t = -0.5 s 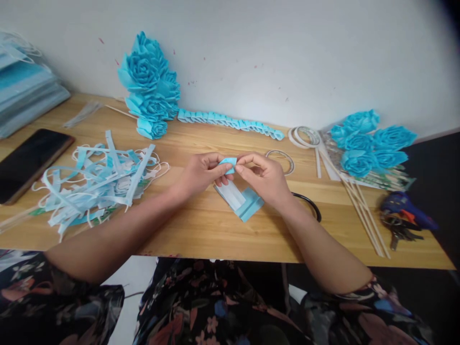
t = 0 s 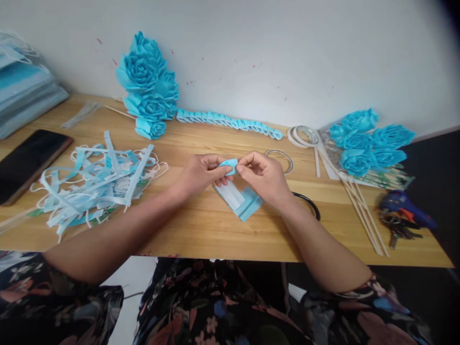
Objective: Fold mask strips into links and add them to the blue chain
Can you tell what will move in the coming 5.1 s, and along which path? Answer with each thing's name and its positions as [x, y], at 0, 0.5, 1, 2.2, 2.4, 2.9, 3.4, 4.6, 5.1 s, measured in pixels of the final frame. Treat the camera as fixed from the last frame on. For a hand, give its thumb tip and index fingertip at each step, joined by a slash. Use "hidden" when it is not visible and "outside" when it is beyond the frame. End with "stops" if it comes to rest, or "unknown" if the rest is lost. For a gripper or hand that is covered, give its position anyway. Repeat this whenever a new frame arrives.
right hand: [237, 168]/[241, 171] [237, 170]/[241, 172] [241, 159]/[236, 170] [238, 168]/[239, 172] stops

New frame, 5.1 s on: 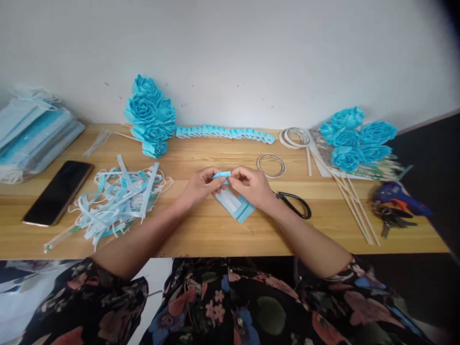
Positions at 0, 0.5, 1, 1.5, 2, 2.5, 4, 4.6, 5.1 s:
left hand: [229, 180]/[222, 183] [223, 176]/[218, 182] [224, 176]/[220, 182] [224, 176]/[220, 181] [223, 176]/[220, 181] [226, 178]/[224, 185] [226, 177]/[224, 183] [218, 170]/[220, 180] [227, 175]/[220, 186]
right hand: [230, 179]/[234, 184] [305, 141]/[289, 140] [281, 193]/[276, 192] [275, 190]/[270, 190] [275, 187]/[272, 188] [271, 183]/[266, 183] [230, 182]/[222, 184] [227, 184]/[219, 183] [231, 180]/[226, 167]

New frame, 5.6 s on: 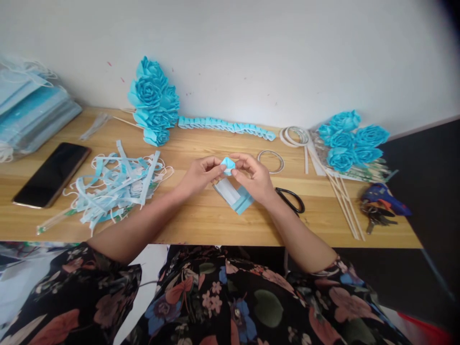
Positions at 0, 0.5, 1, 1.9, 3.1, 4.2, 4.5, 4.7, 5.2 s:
left hand: [229, 167]/[223, 173] [226, 167]/[222, 169] [231, 168]/[226, 171] [229, 168]/[225, 174] [230, 169]/[227, 181] [225, 168]/[224, 177] [229, 170]/[223, 181] [230, 172]/[223, 181] [231, 177]/[223, 181]
right hand: [233, 171]/[230, 157] [268, 155]/[260, 141] [272, 178]/[266, 178] [266, 184]/[263, 186] [242, 169]/[234, 170] [241, 174]/[226, 171] [243, 168]/[236, 157] [235, 175]/[231, 161] [240, 170]/[232, 161]

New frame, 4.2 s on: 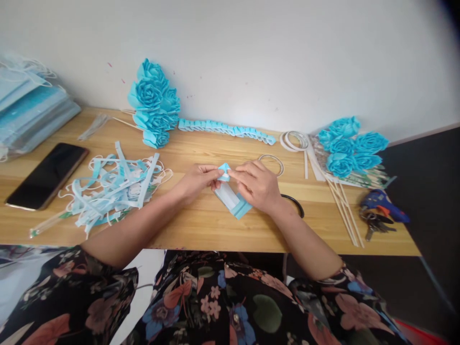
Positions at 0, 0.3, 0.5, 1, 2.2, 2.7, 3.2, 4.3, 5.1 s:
small folded blue mask strip: [224, 172] [228, 173] [231, 175] [233, 177] [231, 175] [232, 178] [232, 173] [235, 177] [234, 168]
left hand: [225, 172]/[224, 182] [229, 175]/[223, 185] [230, 176]/[223, 185] [231, 182]/[223, 185] [232, 178]/[222, 183] [231, 181]/[224, 185] [231, 176]/[222, 181] [230, 182]/[225, 185] [235, 176]/[222, 180]
right hand: [240, 178]/[226, 176] [243, 172]/[236, 161] [235, 179]/[231, 165] [240, 175]/[232, 165] [237, 181]/[231, 166] [235, 179]/[231, 166] [236, 177]/[232, 163] [246, 168]/[237, 162] [240, 174]/[240, 180]

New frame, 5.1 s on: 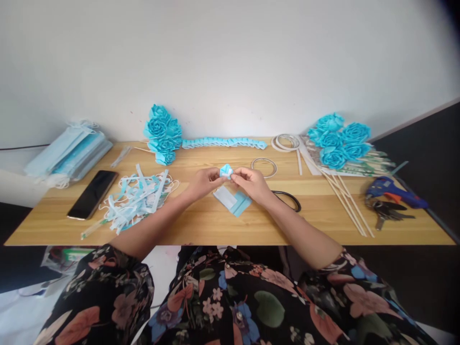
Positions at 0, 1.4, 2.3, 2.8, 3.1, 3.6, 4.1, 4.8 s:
left hand: [226, 178]/[217, 183] [227, 168]/[224, 175] [227, 168]/[222, 174] [230, 170]/[223, 176] [230, 169]/[224, 177] [233, 172]/[225, 176] [233, 170]/[227, 177] [231, 171]/[223, 179]

